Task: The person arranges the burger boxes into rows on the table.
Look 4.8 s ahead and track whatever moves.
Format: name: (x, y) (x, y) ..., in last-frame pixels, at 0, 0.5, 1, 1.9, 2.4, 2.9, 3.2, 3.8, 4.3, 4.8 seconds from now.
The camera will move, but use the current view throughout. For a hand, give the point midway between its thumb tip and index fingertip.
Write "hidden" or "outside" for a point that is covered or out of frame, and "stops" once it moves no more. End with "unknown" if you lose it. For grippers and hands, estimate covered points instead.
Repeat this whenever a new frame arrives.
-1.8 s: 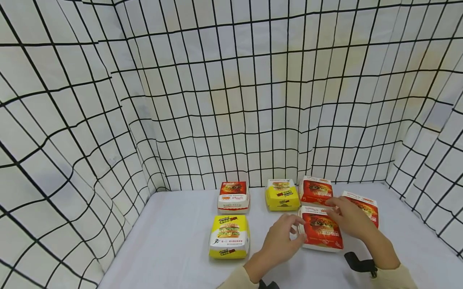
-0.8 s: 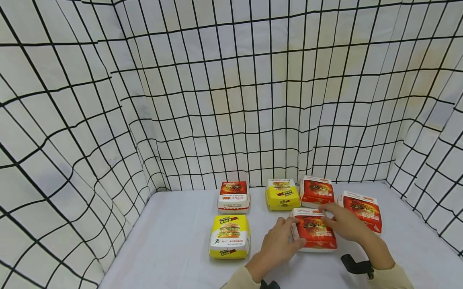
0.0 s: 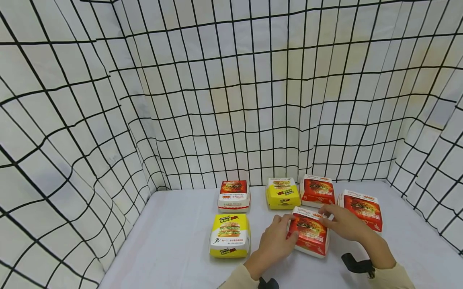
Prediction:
left hand: (288, 224) (285, 221) (281, 220) (295, 229) (294, 233) (291, 231) (289, 229) (288, 227) (288, 226) (281, 223)
right hand: (308, 218) (308, 221) (310, 224) (299, 208) (297, 210) (298, 212) (299, 214) (299, 215) (300, 217) (303, 219)

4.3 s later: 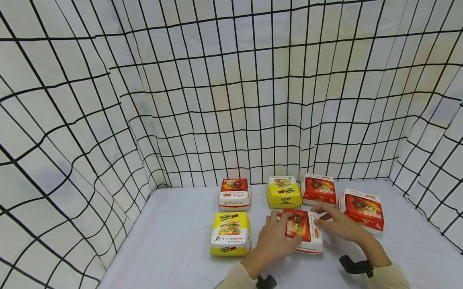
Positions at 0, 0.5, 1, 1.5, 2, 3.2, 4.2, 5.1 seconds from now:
left hand: (288, 225) (282, 221) (278, 219) (276, 218) (275, 217) (273, 216) stops
right hand: (301, 216) (304, 218) (305, 220) (304, 224) (304, 227) (298, 222) stops

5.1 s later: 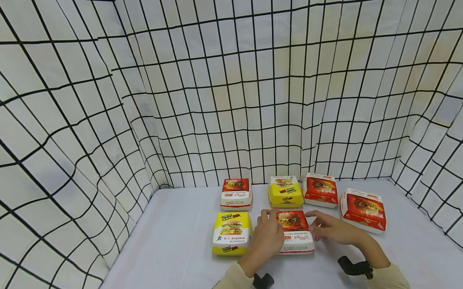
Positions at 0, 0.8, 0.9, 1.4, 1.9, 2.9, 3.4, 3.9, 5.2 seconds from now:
left hand: (272, 217) (273, 214) (274, 213) (267, 203) (261, 196) (268, 181) (273, 189) stops
right hand: (297, 223) (299, 221) (299, 220) (301, 217) (301, 210) (284, 178) (281, 178) (281, 179) (284, 190)

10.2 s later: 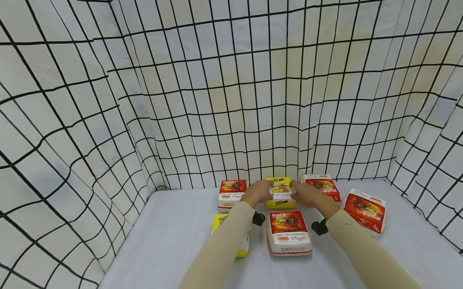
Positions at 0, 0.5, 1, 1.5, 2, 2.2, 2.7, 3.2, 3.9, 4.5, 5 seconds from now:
red and white burger box: (365, 211) (365, 211) (365, 211) (365, 211) (365, 211) (364, 211) (365, 214) (367, 220) (364, 223) (362, 225) (361, 226)
left hand: (264, 191) (264, 190) (267, 185) (314, 197) (344, 214) (345, 216) (344, 218) (345, 221) (343, 222) stops
right hand: (280, 191) (280, 191) (288, 183) (339, 184) (368, 194) (368, 195) (367, 200) (368, 204) (366, 210) stops

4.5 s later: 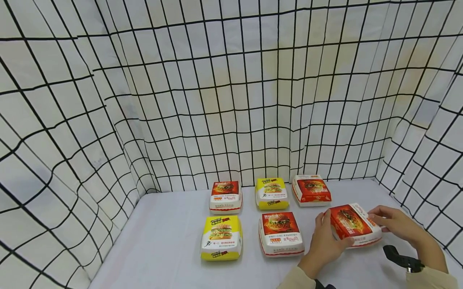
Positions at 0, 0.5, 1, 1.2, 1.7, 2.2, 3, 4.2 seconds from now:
red and white burger box: (352, 224) (351, 225) (351, 227) (351, 227) (351, 227) (351, 227) (352, 227) (342, 227)
left hand: (333, 222) (331, 220) (330, 220) (330, 220) (332, 221) (331, 225) (328, 226) (323, 218)
right hand: (357, 214) (355, 212) (354, 214) (354, 214) (356, 214) (354, 209) (350, 214) (342, 217)

